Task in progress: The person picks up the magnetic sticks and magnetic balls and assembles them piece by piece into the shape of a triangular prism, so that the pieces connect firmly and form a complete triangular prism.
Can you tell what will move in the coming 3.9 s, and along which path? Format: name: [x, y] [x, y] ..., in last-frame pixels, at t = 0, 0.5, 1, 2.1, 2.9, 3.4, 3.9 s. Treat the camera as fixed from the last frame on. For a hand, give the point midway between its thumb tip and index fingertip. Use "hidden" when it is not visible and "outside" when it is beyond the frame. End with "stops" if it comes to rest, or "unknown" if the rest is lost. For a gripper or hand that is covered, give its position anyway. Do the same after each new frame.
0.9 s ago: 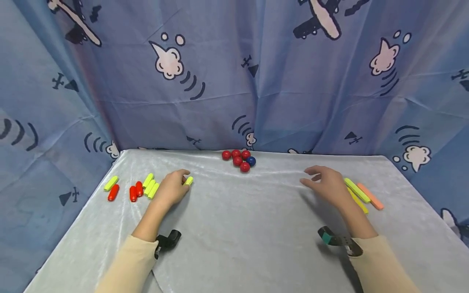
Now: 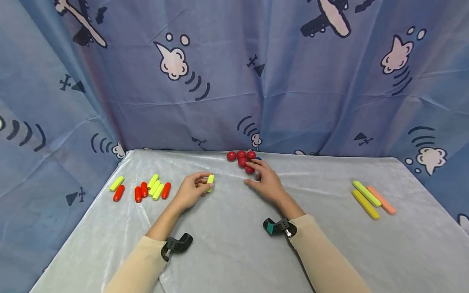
short neon yellow magnetic stick: [210, 182] [212, 182] [238, 169] [249, 175] [249, 177] [245, 174] [250, 166]
red magnetic ball: [249, 168] [249, 173] [255, 165] [257, 167] [260, 171] [258, 177] [263, 172]
left hand: [221, 180] [224, 180] [249, 170] [259, 175] [259, 176] [255, 172] [245, 159]
right hand: [254, 171] [255, 173] [262, 163] [267, 161] [261, 168] [256, 176] [263, 168]

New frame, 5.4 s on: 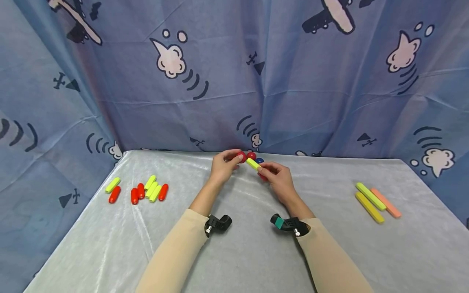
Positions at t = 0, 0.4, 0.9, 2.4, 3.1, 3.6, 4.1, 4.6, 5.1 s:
short neon yellow magnetic stick: [254, 164] [252, 165] [253, 171] [256, 175] stops
red magnetic ball: [264, 174] [263, 176] [260, 185] [261, 190] stops
red magnetic ball: [242, 157] [242, 157] [245, 160] [250, 162] stops
short red magnetic stick: [163, 192] [163, 192] [163, 192] hidden hidden [172, 185] [203, 182] [234, 174] [238, 181]
left hand: [250, 153] [251, 154] [254, 156] [195, 170] [176, 180] [182, 184] [216, 174] [246, 168] [251, 175]

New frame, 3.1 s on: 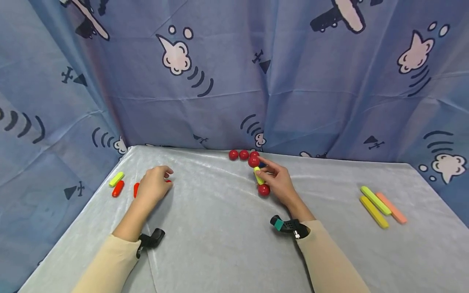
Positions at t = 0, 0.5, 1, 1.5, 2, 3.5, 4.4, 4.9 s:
short neon yellow magnetic stick: [259, 176] [259, 176] [260, 176] [260, 175] [258, 177] [264, 185] stops
red magnetic ball: [264, 190] [263, 190] [264, 191] [265, 189] [264, 191] [268, 198] [256, 192] [254, 193]
red magnetic ball: [254, 161] [253, 160] [254, 161] [255, 161] [252, 163] [261, 168] [277, 169] [276, 172]
short red magnetic stick: hidden [175, 182] [206, 180] [237, 173] [241, 180] [248, 178] [262, 165] [262, 166]
left hand: [179, 178] [185, 181] [218, 173] [249, 167] [254, 174] [257, 170] [243, 153] [244, 155]

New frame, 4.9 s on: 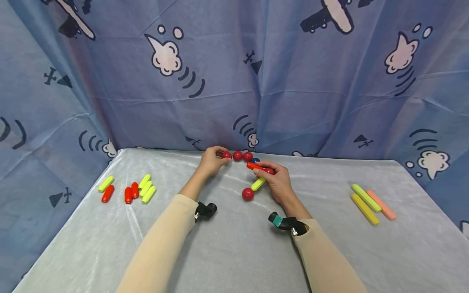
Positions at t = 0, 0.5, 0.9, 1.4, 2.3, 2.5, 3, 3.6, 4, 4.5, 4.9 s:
short neon yellow magnetic stick: [258, 184] [257, 182] [255, 185] [246, 190] stops
red magnetic ball: [248, 194] [246, 193] [243, 194] [231, 190] [231, 187] [231, 187] [231, 187] [231, 187] [231, 187] [231, 187] [233, 192]
red magnetic ball: [269, 173] [269, 172] [268, 173] [261, 189] stops
red magnetic ball: [226, 156] [237, 159] [241, 161] [248, 163] stops
short neon yellow magnetic stick: [148, 195] [148, 195] [148, 195] [148, 195] [148, 195] [148, 195] [151, 189] [182, 182] [215, 169] [233, 174] [237, 178]
left hand: [237, 156] [247, 159] [251, 160] [254, 162] [181, 181] [168, 186] [163, 187] [193, 178] [226, 167] [243, 170] [247, 175]

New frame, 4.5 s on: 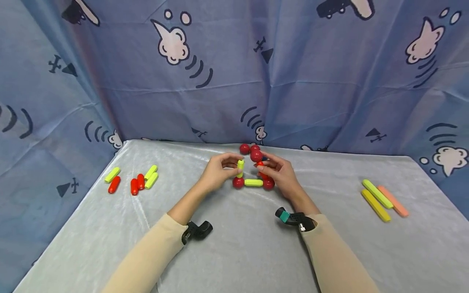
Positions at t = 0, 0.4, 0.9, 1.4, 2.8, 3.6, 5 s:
red magnetic ball: [256, 156] [255, 156] [253, 158] [250, 159] [249, 165] stops
short neon yellow magnetic stick: [151, 181] [151, 181] [151, 181] [151, 181] hidden [152, 182] [242, 153]
left hand: [251, 164] [255, 169] [255, 169] [252, 170] [182, 163] [165, 179] [252, 151]
right hand: [267, 159] [267, 160] [264, 162] [261, 164] [263, 168] stops

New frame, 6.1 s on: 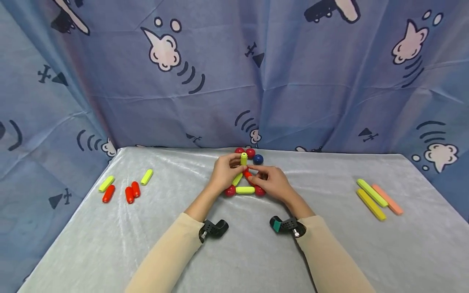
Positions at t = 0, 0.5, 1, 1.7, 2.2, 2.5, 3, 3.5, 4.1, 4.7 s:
short neon yellow magnetic stick: [245, 190] [245, 190] [245, 190] [245, 190] [244, 188] [246, 193] [245, 197] [238, 183] [234, 182] [233, 182]
red magnetic ball: [230, 190] [230, 190] [230, 190] [230, 190] [229, 187] [230, 191] [230, 193] [231, 173] stops
red magnetic ball: [260, 190] [260, 190] [260, 190] [260, 190] [259, 190] [261, 195] [260, 203] [245, 195] [237, 196] [236, 195]
short red magnetic stick: [250, 177] [250, 177] [250, 177] [250, 177] [250, 177] [254, 183] [256, 189] [253, 184] [248, 187] [247, 186]
red magnetic ball: [245, 170] [245, 170] [245, 170] [245, 170] [244, 168] [248, 172] [252, 176] [255, 177] [259, 178] hidden
short neon yellow magnetic stick: [237, 179] [237, 179] [237, 179] [237, 179] [237, 177] [239, 181] [242, 184] [246, 173] stops
short neon yellow magnetic stick: [243, 160] [243, 159] [245, 158] [245, 158] [246, 158] [249, 162] [254, 168] [261, 166] stops
short neon yellow magnetic stick: [147, 177] [147, 177] [147, 177] [151, 176] [155, 176] [188, 160] [231, 166] [232, 166] [231, 161] [230, 160]
left hand: [253, 161] [250, 162] [227, 153] [180, 161] [168, 172] [202, 157] [242, 165] [243, 165] [243, 166] [218, 168]

